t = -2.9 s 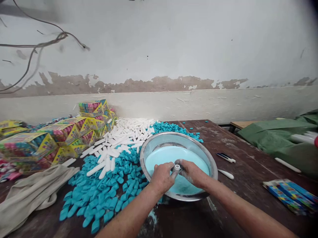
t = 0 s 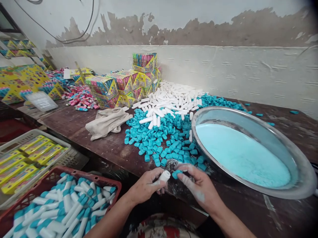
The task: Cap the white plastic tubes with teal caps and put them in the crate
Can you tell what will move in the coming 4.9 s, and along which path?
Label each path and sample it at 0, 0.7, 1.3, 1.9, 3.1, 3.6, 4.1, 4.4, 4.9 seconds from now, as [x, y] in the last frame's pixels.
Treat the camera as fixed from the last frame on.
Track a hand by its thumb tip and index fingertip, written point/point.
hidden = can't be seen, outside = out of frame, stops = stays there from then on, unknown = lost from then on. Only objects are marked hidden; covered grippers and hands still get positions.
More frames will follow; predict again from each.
white plastic tube: [163, 178] [179, 189] [182, 184] [164, 179] hidden hidden hidden hidden hidden
teal cap: [176, 175] [190, 187] [189, 183] [171, 176] hidden hidden hidden hidden hidden
white plastic tube: hidden hidden hidden hidden hidden hidden [164, 144] [196, 173] [229, 156]
left hand: [167, 182]/[167, 185] [187, 197]/[179, 193] [180, 190]/[179, 187] [168, 182]/[163, 178] [91, 204]/[90, 181] [149, 123]/[148, 119] [165, 148]/[167, 145] [198, 180]/[199, 174] [169, 172]/[172, 163]
right hand: [179, 174]/[177, 175] [189, 186]/[193, 188] [189, 184]/[193, 187] [183, 170]/[185, 175] unknown

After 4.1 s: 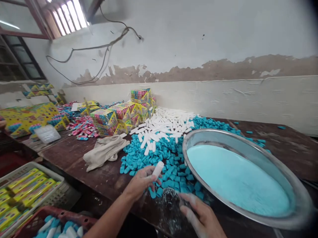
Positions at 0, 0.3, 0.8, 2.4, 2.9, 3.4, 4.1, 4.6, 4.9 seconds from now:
white plastic tube: [158, 171] [186, 202] [223, 180] hidden [230, 177] [229, 173] [179, 177] [163, 199] [164, 201]
left hand: [158, 175]/[161, 171] [189, 211]/[192, 203] [165, 204]/[167, 192] [164, 202]/[166, 193] [222, 183]/[222, 173] [220, 173]/[227, 176] [185, 181]/[185, 184] [166, 200]/[168, 204] [168, 203]/[170, 205]

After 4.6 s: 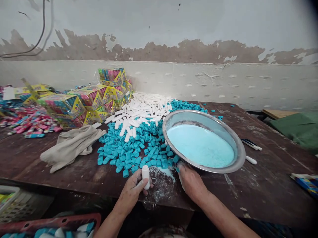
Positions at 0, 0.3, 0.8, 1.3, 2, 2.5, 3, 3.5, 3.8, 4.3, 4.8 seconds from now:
white plastic tube: [146, 177] [147, 178] [150, 183] [149, 183] [146, 182] [157, 193] [162, 192] [162, 186] [126, 180] [132, 182] [150, 189]
teal cap: hidden [178, 179] [178, 182] [170, 181] [159, 179] [166, 186] [169, 186] [167, 181] [133, 173] [140, 175] [160, 185]
left hand: [149, 177]/[150, 180] [151, 179]/[153, 180] [153, 184]/[154, 186] [152, 184]/[155, 185] [149, 183]/[152, 180] [157, 198]/[157, 203] [164, 195]/[158, 194] [157, 189]/[157, 187] [133, 181]/[129, 183] [138, 184]/[134, 185] [153, 192]/[148, 191]
right hand: [183, 173]/[177, 169] [181, 181]/[175, 173] [179, 184]/[178, 185] [167, 167]/[166, 167] [162, 181]/[158, 178] [168, 186]/[169, 187] [168, 189]/[171, 188] [164, 183]/[167, 181] [154, 168]/[154, 172] [151, 174]/[147, 173] [162, 184]/[162, 188]

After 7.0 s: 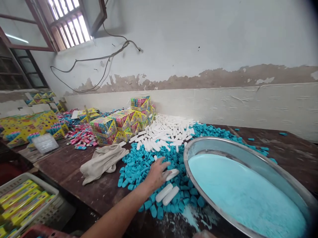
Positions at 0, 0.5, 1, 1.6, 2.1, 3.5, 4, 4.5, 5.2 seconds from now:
white plastic tube: hidden hidden hidden hidden [183, 216] hidden [219, 189] [217, 187] [230, 181]
handful of white plastic tubes: hidden [156, 145] [167, 163] [165, 172] stops
left hand: [171, 171]/[171, 163] [157, 140]/[155, 138] [171, 166]/[169, 160] [158, 201]/[159, 197] [184, 231]/[185, 221] [175, 229]/[178, 222] [175, 230]/[178, 223] [175, 223]/[179, 214] [224, 184]/[225, 187]

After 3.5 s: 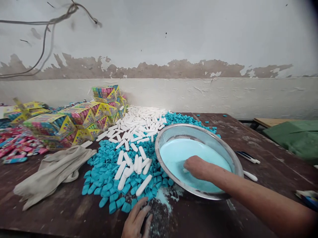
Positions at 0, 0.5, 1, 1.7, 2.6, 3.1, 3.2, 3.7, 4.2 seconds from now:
white plastic tube: hidden [184, 167] [182, 166] [191, 159] [97, 202] [115, 212] [117, 209] [141, 220] [155, 219]
teal cap: hidden hidden hidden hidden hidden hidden [129, 201] [151, 207] [162, 213]
left hand: [148, 215]/[151, 207] [148, 215]/[151, 208] [147, 210]/[151, 201] [187, 162]/[188, 164] [103, 202]/[105, 201] [118, 214]/[120, 211] [121, 211]/[125, 205] [144, 228]/[144, 232] [162, 226]/[154, 226]
right hand: [191, 170]/[191, 174] [189, 170]/[185, 171] [188, 169]/[184, 169] [206, 170]/[192, 154] [134, 203]/[132, 207] [130, 204]/[128, 205] [132, 203]/[129, 203] [154, 205]/[155, 210] [161, 215]/[165, 215]

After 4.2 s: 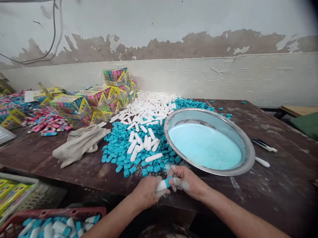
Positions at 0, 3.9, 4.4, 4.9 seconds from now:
right hand: [168, 182]/[172, 183] [217, 200]/[226, 187] [219, 198]/[225, 186] [217, 195]/[220, 184]

